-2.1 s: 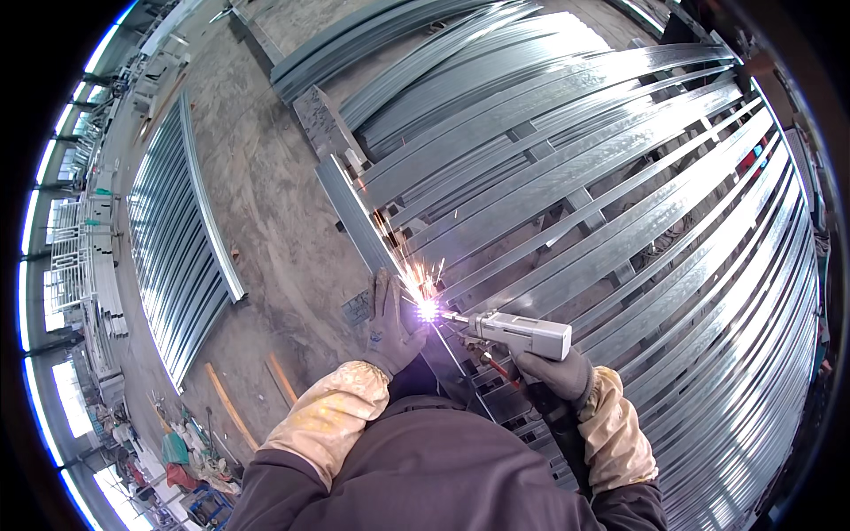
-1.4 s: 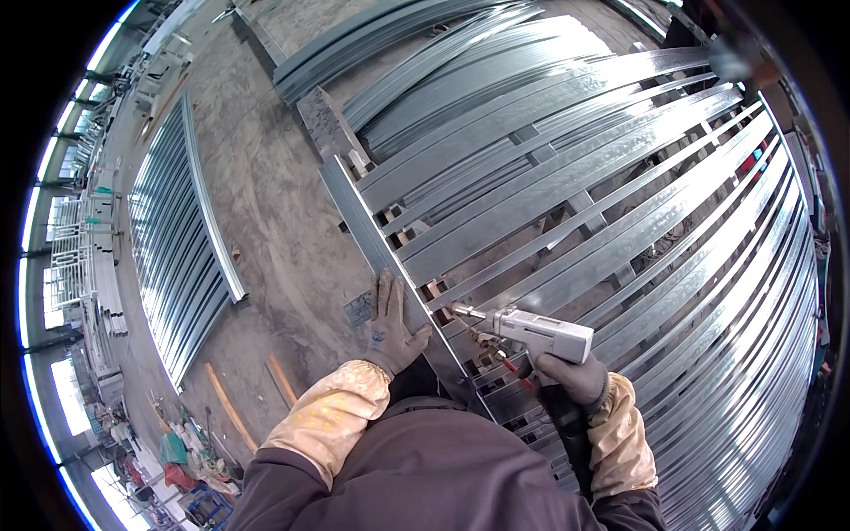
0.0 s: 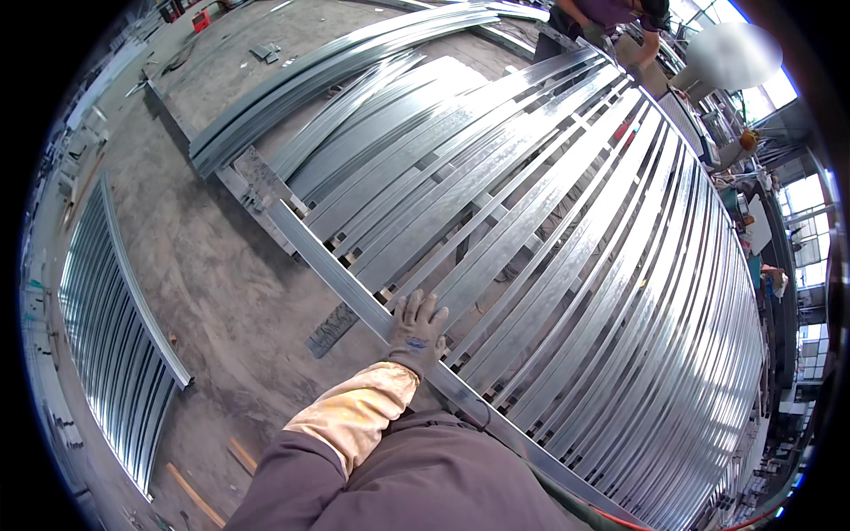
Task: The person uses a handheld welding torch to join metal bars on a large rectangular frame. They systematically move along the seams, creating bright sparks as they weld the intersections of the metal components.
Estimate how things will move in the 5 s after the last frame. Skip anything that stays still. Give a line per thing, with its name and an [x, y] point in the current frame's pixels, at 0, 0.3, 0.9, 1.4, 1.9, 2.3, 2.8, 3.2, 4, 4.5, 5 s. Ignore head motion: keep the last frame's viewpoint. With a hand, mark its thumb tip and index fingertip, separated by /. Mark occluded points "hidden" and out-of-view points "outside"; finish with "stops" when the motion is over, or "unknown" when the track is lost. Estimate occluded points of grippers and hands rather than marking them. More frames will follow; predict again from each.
silver handheld laser welding torch: hidden hidden [533, 317] [492, 312] [485, 313] [485, 314] [486, 316] [488, 318] [494, 322] [496, 326] [499, 329]
left hand: [440, 337]/[444, 309] [436, 337]/[419, 297] [393, 338]/[362, 333] [390, 338]/[367, 333] [391, 341]/[366, 337] [393, 340]/[368, 335] [393, 340]/[367, 334] [393, 341]/[366, 336] [393, 340]/[366, 331] [393, 341]/[365, 334] [394, 335]/[375, 328]

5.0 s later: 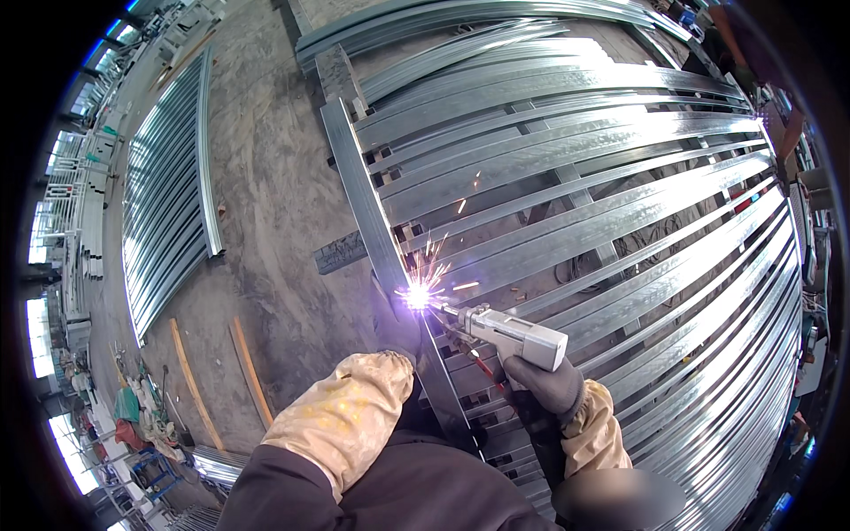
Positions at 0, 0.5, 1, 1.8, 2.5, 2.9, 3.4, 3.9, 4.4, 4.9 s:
silver handheld laser welding torch: [514, 336] [516, 344] [519, 350] [526, 360] [616, 392] [625, 407] [639, 413] [623, 424] [575, 406] [539, 384]
left hand: [398, 285]/[386, 269] [399, 286]/[387, 270] [399, 287]/[387, 270] [396, 288]/[375, 271] [488, 334]/[482, 273] [484, 321]/[488, 262] [537, 294]/[547, 237] [542, 291]/[556, 232] [552, 300]/[596, 251] [560, 302]/[598, 259]
right hand: [507, 364]/[500, 369] [510, 370]/[503, 375] [512, 378]/[505, 380] [520, 382]/[510, 373] [609, 416]/[603, 390] [615, 431]/[609, 404] [629, 432]/[624, 406] [610, 446]/[609, 415] [571, 433]/[561, 398] [534, 409]/[524, 376]

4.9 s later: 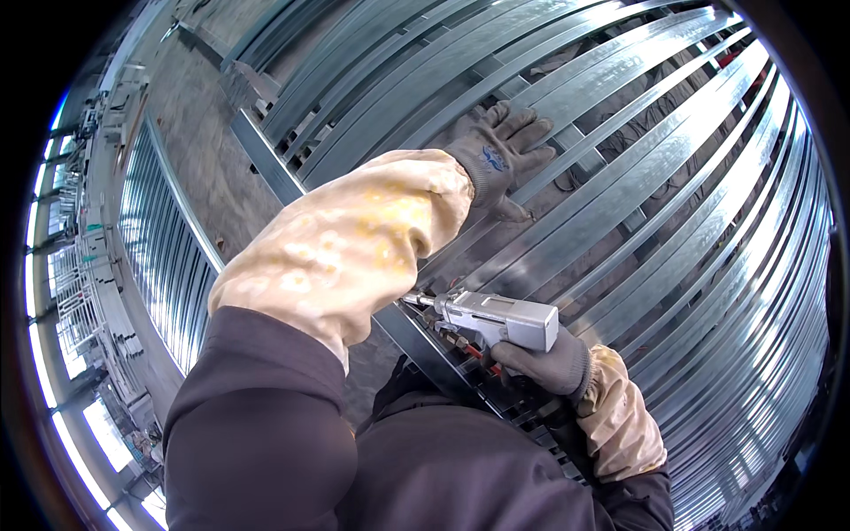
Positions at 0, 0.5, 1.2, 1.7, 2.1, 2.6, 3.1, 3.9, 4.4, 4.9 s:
silver handheld laser welding torch: [497, 320] [495, 321] [496, 325] [499, 328] [501, 332] [542, 353] [530, 354] [515, 346] [515, 345] [520, 352]
right hand: [493, 353]/[480, 313] [490, 355]/[479, 314] [494, 359]/[481, 317] [497, 364]/[485, 318] [498, 366]/[486, 323] [540, 390]/[529, 349] [525, 389]/[513, 351] [512, 380]/[500, 342] [513, 378]/[501, 340] [519, 382]/[507, 346]

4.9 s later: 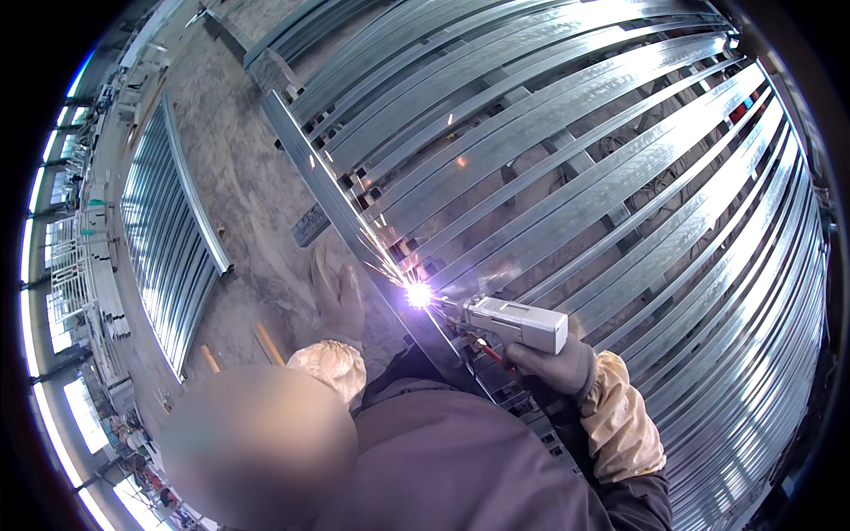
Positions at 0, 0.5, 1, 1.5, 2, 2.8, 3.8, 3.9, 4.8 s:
silver handheld laser welding torch: [513, 324] [514, 327] [518, 331] [522, 335] [524, 339] [530, 346] [536, 355] [535, 357] hidden
left hand: [348, 270]/[321, 248] [381, 292]/[384, 287] [385, 287]/[379, 278] [388, 290]/[380, 284] [395, 293]/[388, 282] [386, 289]/[378, 276] [386, 287]/[381, 274] [382, 289]/[381, 277] [395, 282]/[382, 269]
right hand: [511, 351]/[500, 320] [513, 353]/[501, 338] [517, 357]/[508, 336] [520, 364]/[510, 332] [523, 369]/[513, 335] [528, 376]/[517, 339] [534, 384]/[524, 351] [532, 385]/[523, 351] [735, 528]/[752, 503]

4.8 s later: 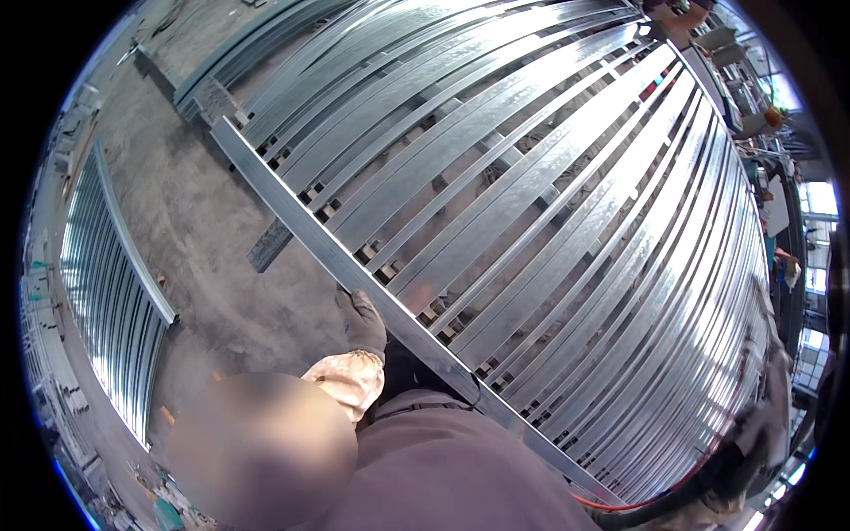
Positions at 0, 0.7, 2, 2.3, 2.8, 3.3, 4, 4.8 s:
silver handheld laser welding torch: [770, 392] [703, 334] [525, 324] [526, 326] [528, 328] [530, 331] [553, 337] [542, 346]
right hand: [742, 405]/[747, 387] [699, 362]/[692, 330] [530, 341]/[517, 343] [530, 345]/[517, 341] [534, 347]/[521, 348] [536, 350]/[520, 345] [558, 360]/[544, 345] [546, 365]/[536, 367]

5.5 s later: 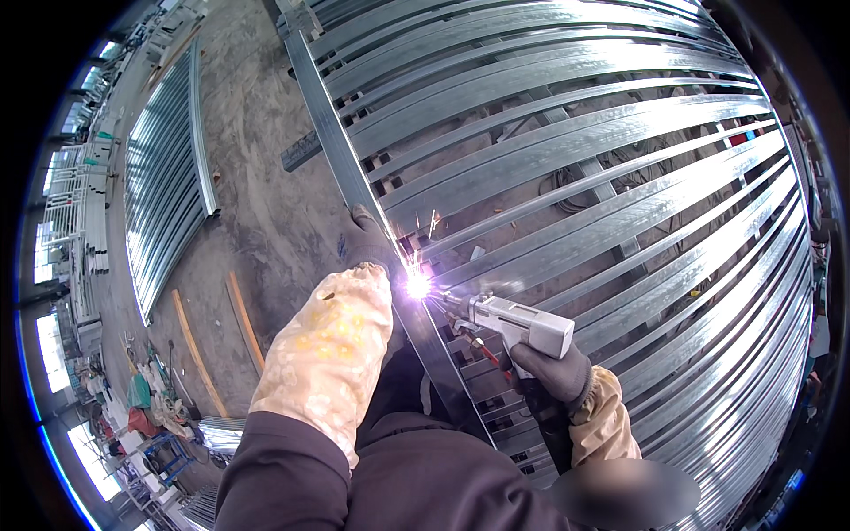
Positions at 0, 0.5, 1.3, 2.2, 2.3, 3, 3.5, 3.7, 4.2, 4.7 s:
silver handheld laser welding torch: [519, 325] [521, 331] [524, 339] [526, 348] [526, 348] [527, 355] [529, 359] [530, 362] [532, 368] [535, 372]
right hand: [513, 353]/[504, 347] [515, 358]/[504, 343] [518, 364]/[509, 359] [520, 374]/[511, 361] [521, 375]/[511, 362] [524, 381]/[514, 361] [525, 386]/[514, 360] [527, 387]/[516, 363] [527, 394]/[517, 368] [530, 397]/[520, 367]

